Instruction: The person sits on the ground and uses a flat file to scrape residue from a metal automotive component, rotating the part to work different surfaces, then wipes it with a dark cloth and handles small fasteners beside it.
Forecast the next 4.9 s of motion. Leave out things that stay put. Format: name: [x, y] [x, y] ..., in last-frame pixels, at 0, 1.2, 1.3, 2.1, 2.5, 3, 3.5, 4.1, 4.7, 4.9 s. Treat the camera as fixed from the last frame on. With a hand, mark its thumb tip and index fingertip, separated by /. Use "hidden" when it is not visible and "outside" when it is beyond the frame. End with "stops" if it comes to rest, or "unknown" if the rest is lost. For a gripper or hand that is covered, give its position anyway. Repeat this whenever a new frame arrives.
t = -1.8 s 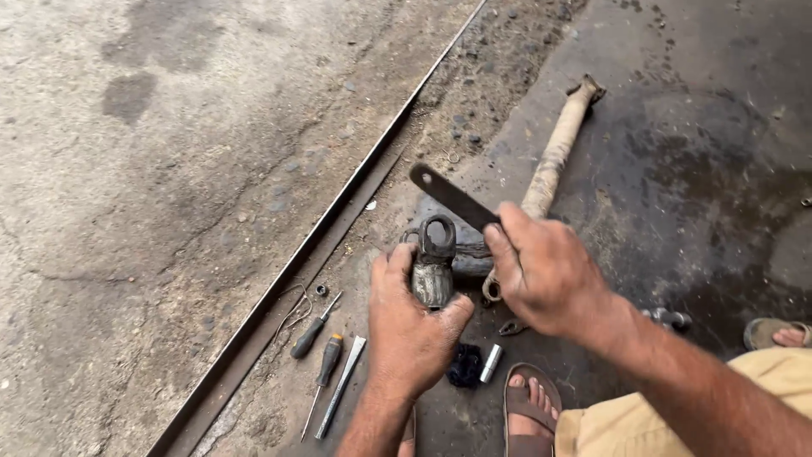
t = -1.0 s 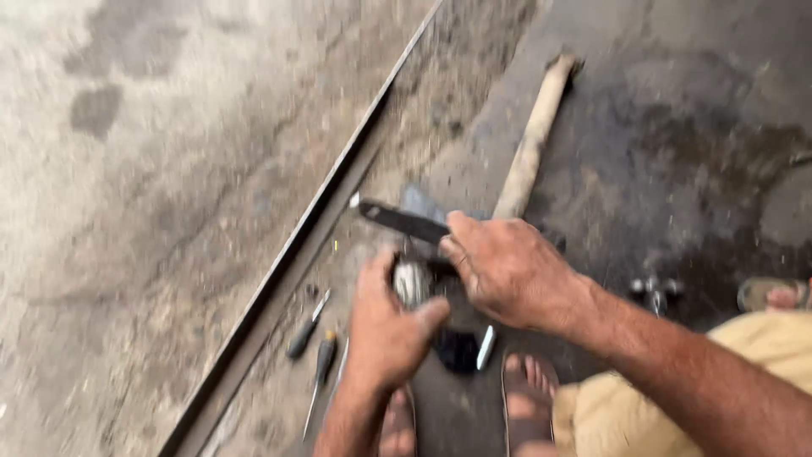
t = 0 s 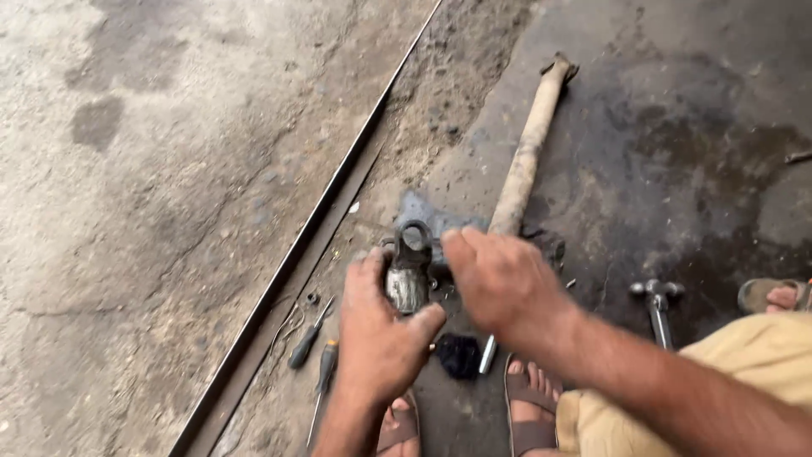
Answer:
flat metal file: hidden [455, 184] [436, 216] [455, 195] [464, 186] [474, 232] [464, 271] [482, 271] [505, 270] [530, 207]
forked metal slip yoke: [409, 273] [396, 270] [397, 274] [387, 271] [392, 260] [402, 289] [424, 308] [417, 312] [414, 311] [408, 297]
left hand: [432, 313]/[391, 257] [429, 306]/[367, 233] [430, 302]/[359, 223] [425, 301]/[337, 218] [424, 288]/[325, 211] [432, 319]/[376, 229] [424, 317]/[436, 245] [416, 309]/[419, 256] [407, 312]/[427, 265] [407, 301]/[391, 235]
right hand: [470, 249]/[467, 243] [485, 230]/[491, 221] [476, 237]/[484, 237] [451, 258]/[467, 263] [474, 248]/[482, 256] [512, 225]/[513, 254] [497, 269]/[537, 286] [526, 266]/[534, 278] [520, 288]/[513, 243] [543, 231]/[541, 217]

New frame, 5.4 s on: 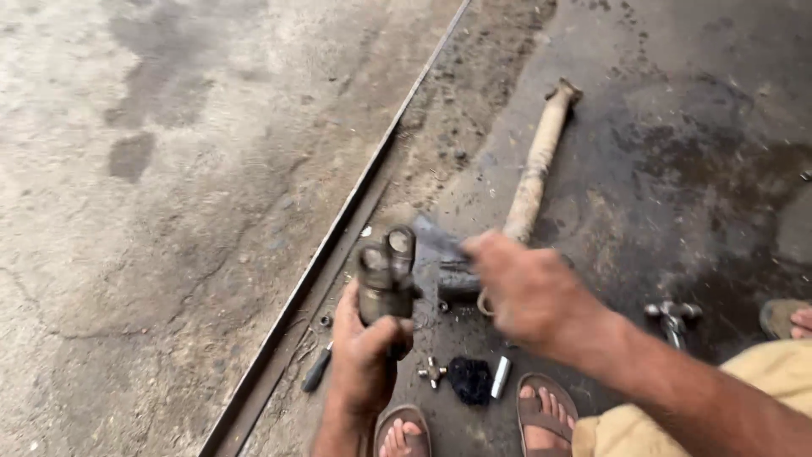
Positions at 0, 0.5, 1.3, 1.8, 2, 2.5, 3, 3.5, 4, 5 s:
flat metal file: [444, 241] [508, 286] [595, 347] stops
forked metal slip yoke: [386, 287] [403, 293] [347, 386] [304, 377] [318, 395] [345, 388] [356, 383] [334, 379] [292, 348] [391, 343]
dark cloth: [468, 380] [468, 380] [468, 380] [446, 291] [446, 253] [370, 281] [377, 279] [393, 255] [356, 265] [374, 307]
left hand: [404, 328]/[392, 278] [415, 332]/[398, 290] [389, 297]/[380, 270] [347, 313]/[348, 294] [346, 305]/[358, 295] [318, 298]/[368, 302] [338, 292]/[378, 321] [321, 293]/[373, 297] [334, 288]/[349, 276] [402, 273]/[300, 261]
right hand: [490, 253]/[488, 244] [507, 260]/[487, 242] [486, 374]/[484, 334] [442, 303]/[448, 280] [443, 258]/[431, 207] [389, 269]/[375, 242] [368, 226]/[366, 249] [407, 219]/[389, 218] [371, 281]/[404, 244] [379, 344]/[377, 313]

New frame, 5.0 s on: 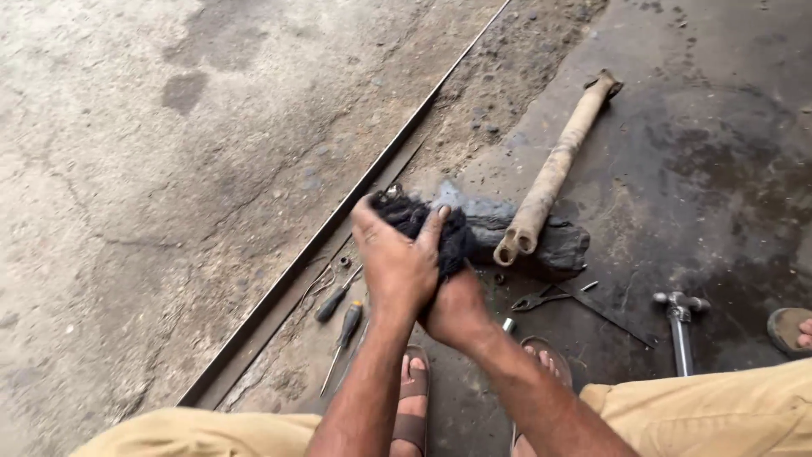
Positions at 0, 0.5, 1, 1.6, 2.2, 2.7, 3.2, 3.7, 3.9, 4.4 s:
forked metal slip yoke: [438, 254] [444, 218] [421, 247] [460, 220] [410, 247] [376, 238] [330, 364] [345, 374] stops
dark cloth: [425, 226] [351, 216] [392, 216] [326, 137] [378, 237] [308, 204] [244, 174] [535, 190] [553, 207] [627, 295]
left hand: [446, 211]/[358, 189] [347, 230]/[342, 212] [386, 212]/[392, 197] [329, 133]/[307, 104] [370, 236]/[383, 223] [322, 151]/[322, 156] [237, 154]/[218, 149] [415, 227]/[386, 218] [486, 236]/[485, 244] [500, 251]/[512, 256]
right hand: [408, 284]/[411, 256] [428, 261]/[454, 213] [440, 263]/[439, 212] [453, 247]/[475, 194] [406, 286]/[387, 245] [370, 247]/[382, 254] [325, 362]/[337, 333] [533, 163]/[548, 169] [565, 201]/[568, 179] [632, 273]/[654, 271]

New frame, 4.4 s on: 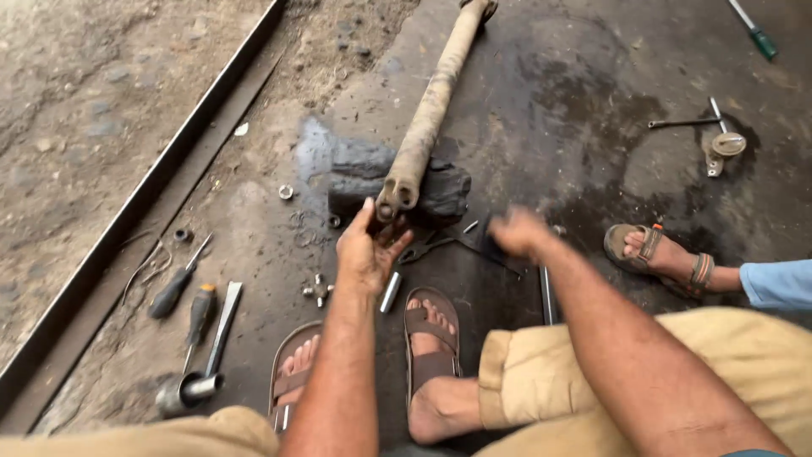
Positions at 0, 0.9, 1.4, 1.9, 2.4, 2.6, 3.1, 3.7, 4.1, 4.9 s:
flat metal file: [495, 260] [473, 146] [384, 141] [344, 165] [333, 199] [360, 139] [333, 172] [363, 139] [414, 128] [391, 137]
dark cloth: [492, 241] [476, 318] stops
long beige drive shaft: [430, 112] [424, 98] [402, 94] [401, 97] [401, 102] [398, 92] [404, 98] [405, 92] [405, 89] [404, 68]
left hand: [373, 205]/[386, 211] [373, 198]/[387, 206] [340, 196]/[357, 205] [344, 194]/[360, 201] [344, 197]/[361, 205] [341, 193]/[357, 202] [341, 197]/[349, 202] [322, 183]/[325, 188] [354, 190]/[340, 176] [306, 164]/[328, 177]
right hand: [493, 219]/[509, 215] [492, 168]/[482, 170] [417, 178]/[409, 160] [384, 200]/[362, 163] [387, 204]/[360, 166] [409, 180]/[383, 135] [400, 187]/[381, 144] [400, 187]/[386, 145] [429, 168]/[425, 128] [416, 176]/[412, 174]

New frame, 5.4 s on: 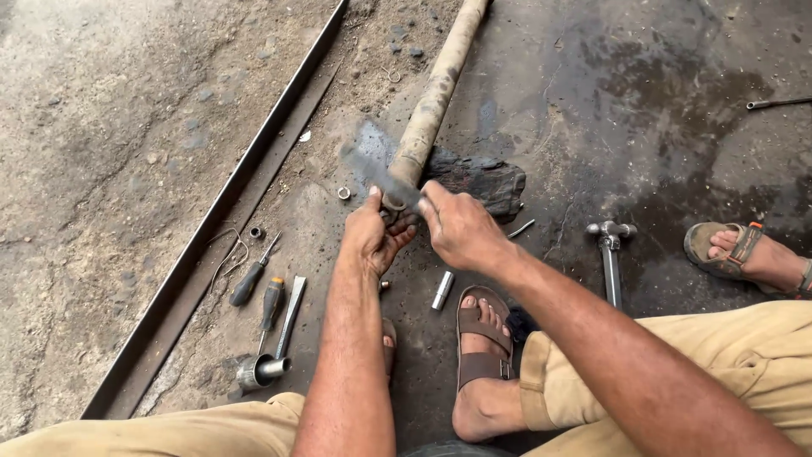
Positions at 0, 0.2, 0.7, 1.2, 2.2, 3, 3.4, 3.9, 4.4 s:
flat metal file: [388, 184] [391, 190] [372, 205] [389, 160] [419, 160] [408, 169] [400, 177] [414, 167] [395, 210]
left hand: [370, 193]/[398, 202] [370, 193]/[399, 201] [377, 192]/[402, 196] [364, 190]/[397, 199] [382, 187]/[397, 191] [385, 187]/[400, 192] [386, 191]/[400, 194] [381, 188]/[396, 190] [351, 200]/[377, 200]
right hand: [425, 199]/[433, 208] [424, 205]/[433, 211] [415, 211]/[422, 209] [424, 199]/[428, 200] [447, 203]/[448, 190] [438, 202]/[447, 196] [428, 204]/[441, 212] [419, 197]/[428, 208] [431, 238]/[439, 235]

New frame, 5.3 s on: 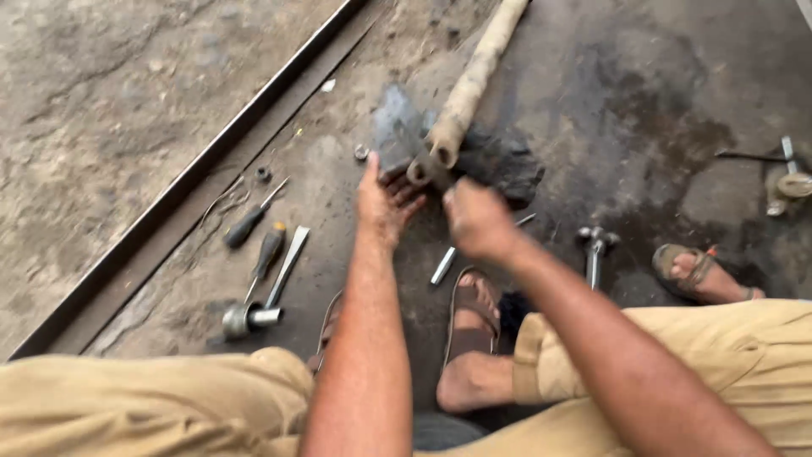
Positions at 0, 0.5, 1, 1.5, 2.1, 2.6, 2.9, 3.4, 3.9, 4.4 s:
flat metal file: [428, 161] [434, 181] [424, 148] [432, 153] [425, 165] [430, 146] [428, 171] [420, 157] [413, 161] [419, 164]
long beige drive shaft: [475, 76] [467, 74] [466, 59] [471, 75] [471, 80] [481, 82] [487, 77] [479, 81] [478, 89] [470, 87]
left hand: [374, 160]/[412, 171] [359, 155]/[412, 163] [359, 151]/[413, 158] [365, 150]/[414, 161] [392, 159]/[412, 161] [390, 152]/[414, 163] [410, 157]/[419, 165] [446, 175]/[434, 175] [438, 174]/[429, 172] [375, 151]/[399, 163]
right hand: [448, 201]/[460, 207] [454, 187]/[461, 191] [459, 184]/[462, 189] [458, 180]/[461, 191] [448, 192]/[460, 195] [455, 181]/[463, 183] [445, 192]/[450, 209] [444, 184]/[448, 195] [433, 187]/[434, 206] [440, 181]/[447, 204]

